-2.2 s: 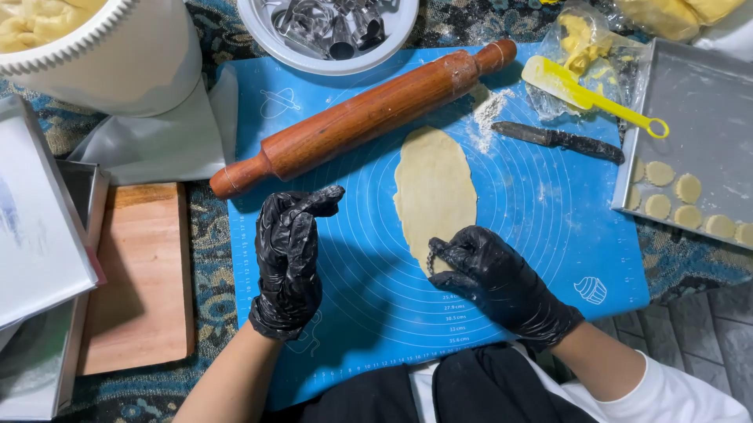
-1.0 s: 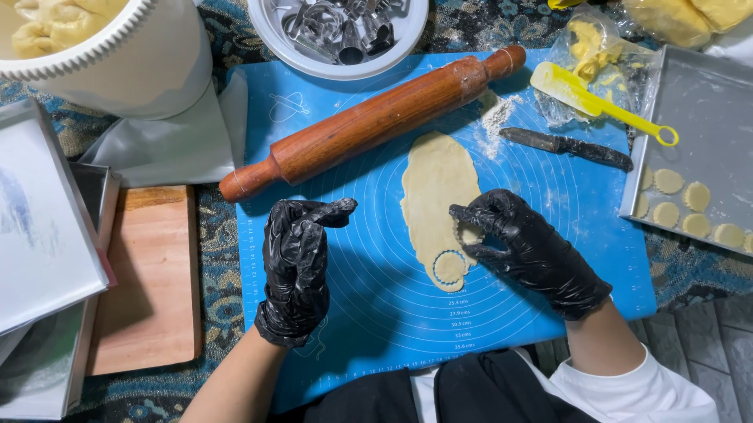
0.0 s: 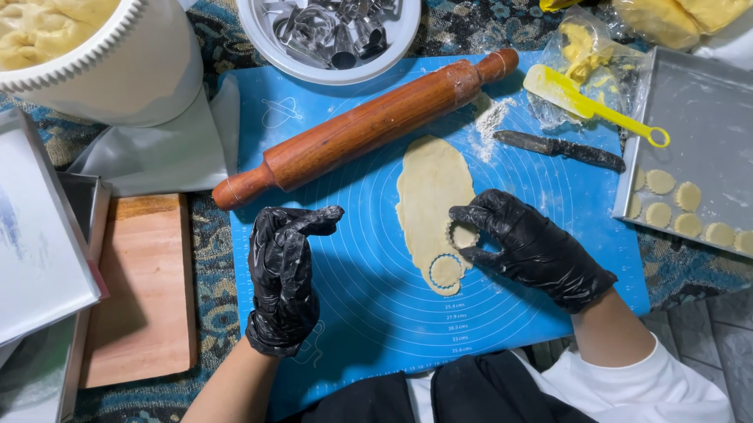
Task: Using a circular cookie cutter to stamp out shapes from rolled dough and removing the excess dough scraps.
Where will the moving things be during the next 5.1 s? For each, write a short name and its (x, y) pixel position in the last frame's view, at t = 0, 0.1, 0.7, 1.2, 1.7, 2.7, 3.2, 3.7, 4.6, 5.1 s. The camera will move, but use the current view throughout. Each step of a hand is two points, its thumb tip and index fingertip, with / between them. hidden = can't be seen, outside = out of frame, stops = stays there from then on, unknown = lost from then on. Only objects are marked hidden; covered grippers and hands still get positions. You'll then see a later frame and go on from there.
round fluted metal cookie cutter: (465, 235) (464, 235) hidden hidden hidden (462, 233) (461, 235) (446, 239) (426, 248) hidden
left hand: (306, 219)/(317, 207) (306, 217)/(316, 205) (298, 227)/(310, 213) (294, 209)/(307, 199) (300, 209)/(312, 199) (312, 225)/(317, 203) (322, 220)/(330, 212) (325, 220)/(332, 214) (295, 218)/(319, 222) (263, 240)/(256, 219)
right hand: (461, 252)/(448, 212) (459, 251)/(446, 213) (422, 217)/(420, 151) (386, 249)/(366, 196) (390, 230)/(372, 184) (451, 251)/(449, 217) (457, 252)/(438, 225) (440, 260)/(427, 224) (404, 225)/(399, 168) (350, 274)/(322, 223)

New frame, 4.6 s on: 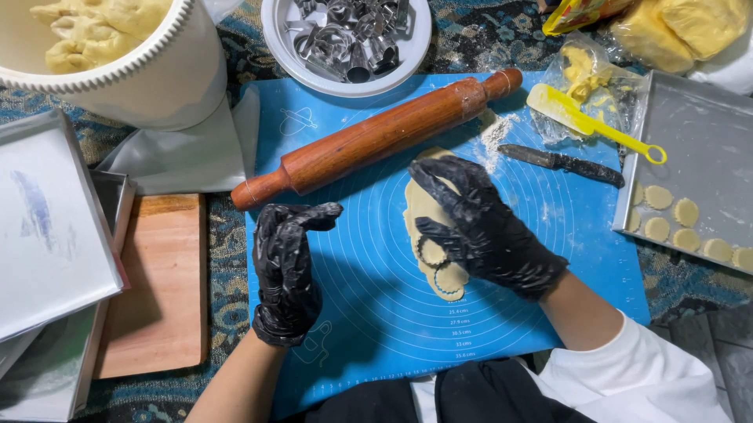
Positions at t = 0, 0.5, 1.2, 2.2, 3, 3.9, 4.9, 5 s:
round fluted metal cookie cutter: (433, 250) hidden hidden (429, 245) (432, 242) (424, 208) hidden hidden
left hand: (312, 217)/(333, 221) (277, 240)/(270, 220) (256, 220)/(304, 199) (279, 227)/(280, 195) (271, 215)/(273, 196) (278, 221)/(283, 190) (279, 222)/(295, 205) (280, 229)/(294, 213)
right hand: (412, 228)/(410, 174) (358, 275)/(334, 226) (364, 231)/(350, 190) (427, 267)/(414, 226) (425, 260)/(411, 228) (418, 226)/(409, 194) (367, 251)/(334, 225) (367, 251)/(334, 226)

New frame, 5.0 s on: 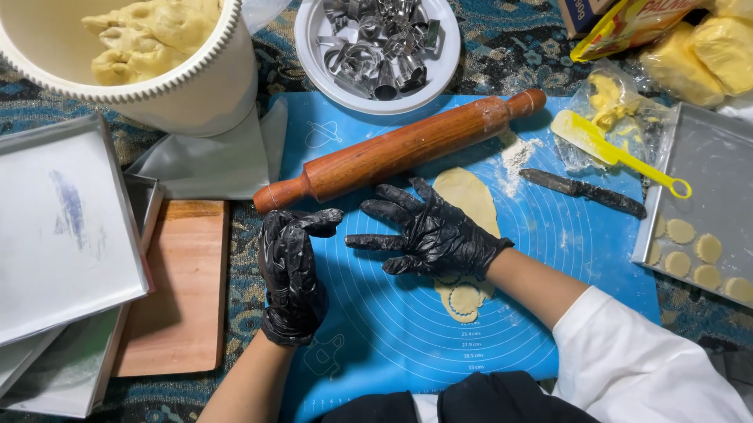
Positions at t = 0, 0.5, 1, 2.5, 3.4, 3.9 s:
round fluted metal cookie cutter: hidden hidden (449, 234) (450, 232) (486, 225) (455, 232)
left hand: (306, 245)/(319, 229) (321, 242)/(329, 231) (326, 242)/(334, 231) (338, 235)/(348, 234) (349, 230)/(352, 229) (342, 228)/(355, 232)
right hand: (385, 268)/(354, 240) (382, 263)/(354, 239) (437, 229)/(429, 203) (447, 247)/(445, 215) (475, 241)/(473, 205) (451, 246)/(446, 211)

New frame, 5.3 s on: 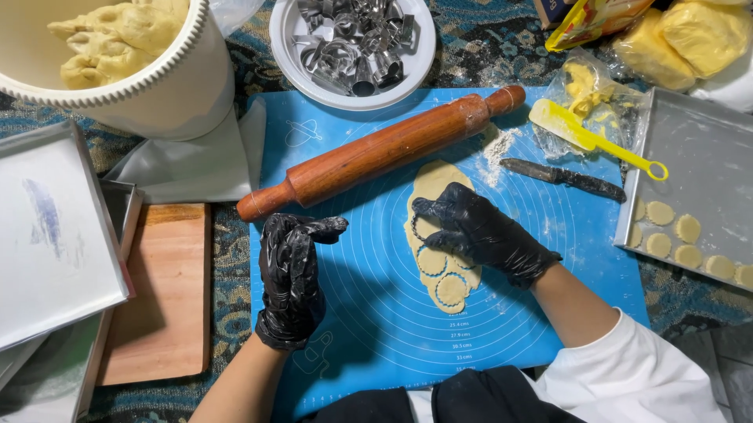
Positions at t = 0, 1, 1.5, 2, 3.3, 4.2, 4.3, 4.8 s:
round fluted metal cookie cutter: (429, 224) (429, 224) (462, 215) (457, 219) (451, 211) (435, 225) stops
left hand: (298, 234)/(304, 236) (283, 256)/(285, 254) (275, 264)/(276, 260) (266, 263)/(267, 259) (321, 222)/(320, 209) (326, 221)/(327, 209) (327, 220)/(328, 209) (324, 211)/(327, 201)
right hand: (428, 242)/(420, 214) (424, 244)/(415, 211) (457, 231)/(452, 193) (448, 237)/(449, 198) (447, 230)/(448, 184) (425, 246)/(426, 208) (424, 242)/(429, 208) (423, 246)/(420, 208)

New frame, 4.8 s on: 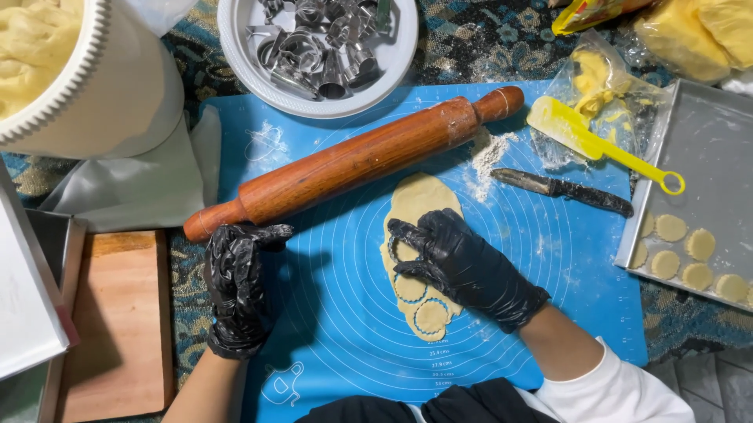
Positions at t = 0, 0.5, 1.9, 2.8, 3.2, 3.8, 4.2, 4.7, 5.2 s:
left hand: (275, 243)/(281, 229) (267, 244)/(276, 231) (251, 248)/(276, 237) (259, 244)/(281, 237) (251, 249)/(280, 240) (264, 251)/(282, 245) (263, 253)/(289, 244) (260, 258)/(289, 247) (253, 267)/(285, 252)
right hand: (396, 268)/(393, 226) (400, 271)/(396, 230) (396, 276)/(390, 230) (397, 278)/(394, 233) (393, 274)/(392, 231) (395, 278)/(387, 234) (400, 277)/(390, 233) (404, 283)/(388, 248) (403, 283)/(393, 246)

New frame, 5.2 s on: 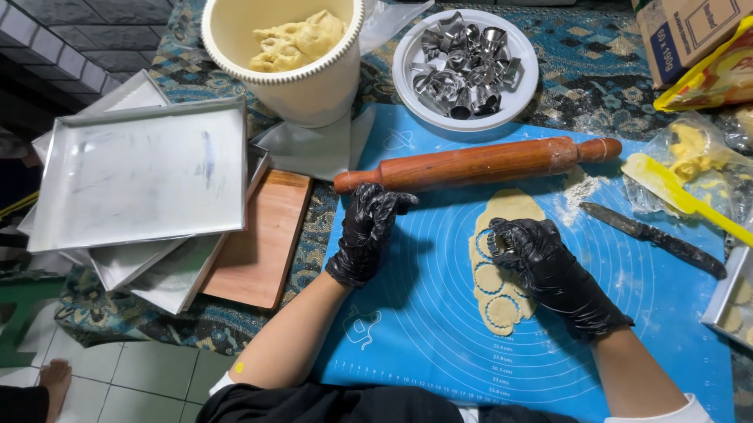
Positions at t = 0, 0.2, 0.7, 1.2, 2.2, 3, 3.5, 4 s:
round fluted metal cookie cutter: (501, 243) (500, 242) (502, 245) (500, 240) (502, 237) (534, 242) hidden hidden
right hand: (489, 267)/(489, 231) (491, 265)/(490, 235) (491, 264)/(490, 238) (485, 260)/(488, 226) (482, 257)/(487, 224) (558, 222)/(567, 190) (461, 221)/(471, 169) (465, 225)/(456, 185)

